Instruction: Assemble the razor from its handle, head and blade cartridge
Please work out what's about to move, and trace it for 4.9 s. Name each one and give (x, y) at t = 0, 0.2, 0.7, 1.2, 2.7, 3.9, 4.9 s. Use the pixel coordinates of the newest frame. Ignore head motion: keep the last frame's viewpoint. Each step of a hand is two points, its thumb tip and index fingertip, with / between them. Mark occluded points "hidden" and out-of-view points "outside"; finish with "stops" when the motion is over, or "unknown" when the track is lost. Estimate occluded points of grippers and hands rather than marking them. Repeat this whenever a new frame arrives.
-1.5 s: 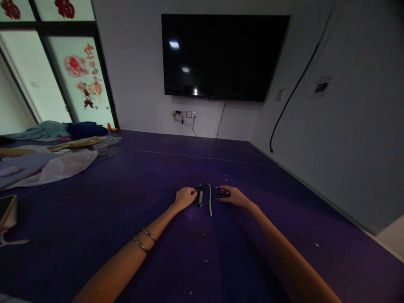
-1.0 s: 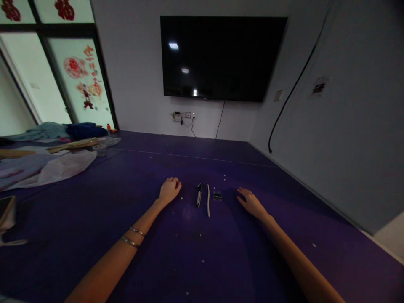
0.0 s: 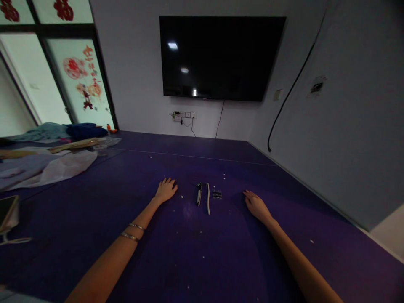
silver metal razor: (199, 195) (199, 195) (199, 195) (199, 195) (199, 198) (182, 184) hidden
thin black razor piece: (197, 196) (197, 196) (197, 196) (197, 196) hidden (180, 185) hidden
left hand: (177, 186)/(176, 181) (177, 186)/(176, 181) (177, 186)/(175, 181) (177, 186)/(175, 181) (201, 191)/(200, 190) (186, 178)/(185, 182) unknown

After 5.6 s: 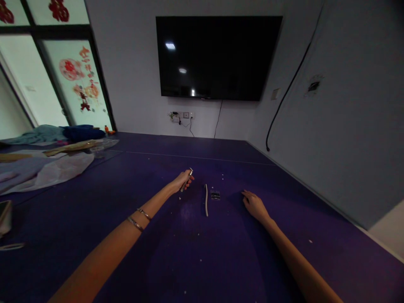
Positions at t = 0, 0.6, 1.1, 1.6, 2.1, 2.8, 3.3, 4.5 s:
silver metal razor: (187, 178) (197, 178) (199, 179) (200, 180) (202, 183) (200, 183) (197, 182) (203, 183)
long white curved handle: (206, 200) (206, 200) (214, 184) (222, 178) (219, 179) (217, 181) (215, 182) (220, 181)
left hand: (190, 171)/(193, 179) (201, 175)/(202, 176) (204, 181)/(201, 178) (205, 186)/(202, 183) (208, 190)/(204, 186) stops
right hand: (246, 197)/(242, 192) (205, 199)/(211, 203) (219, 189)/(219, 195) (233, 181)/(228, 179) (229, 182)/(226, 179) (228, 182)/(224, 180) (228, 183)/(224, 181) (230, 184)/(226, 183)

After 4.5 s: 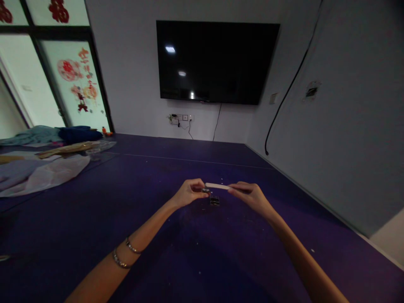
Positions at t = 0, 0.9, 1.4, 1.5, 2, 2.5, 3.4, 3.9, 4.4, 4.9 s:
silver metal razor: (202, 189) (202, 188) (200, 190) (200, 189) (203, 191) (196, 190) (201, 181) (202, 183) stops
long white curved handle: (220, 187) (222, 187) (219, 192) (220, 189) (219, 187) (214, 191) (219, 187) (215, 202) (218, 200) (215, 201)
left hand: (209, 197)/(204, 193) (209, 197)/(205, 192) (209, 198)/(205, 193) (209, 198)/(205, 193) (209, 198)/(205, 194) (209, 198)/(205, 194) (204, 183)/(204, 185) (202, 182)/(205, 189) (204, 185)/(206, 190) (206, 186)/(208, 191)
right hand: (230, 190)/(226, 189) (231, 192)/(227, 190) (230, 193)/(226, 191) (230, 192)/(225, 191) (231, 190)/(227, 188) (228, 192)/(224, 190) (221, 189)/(216, 193) (217, 203)/(212, 209) stops

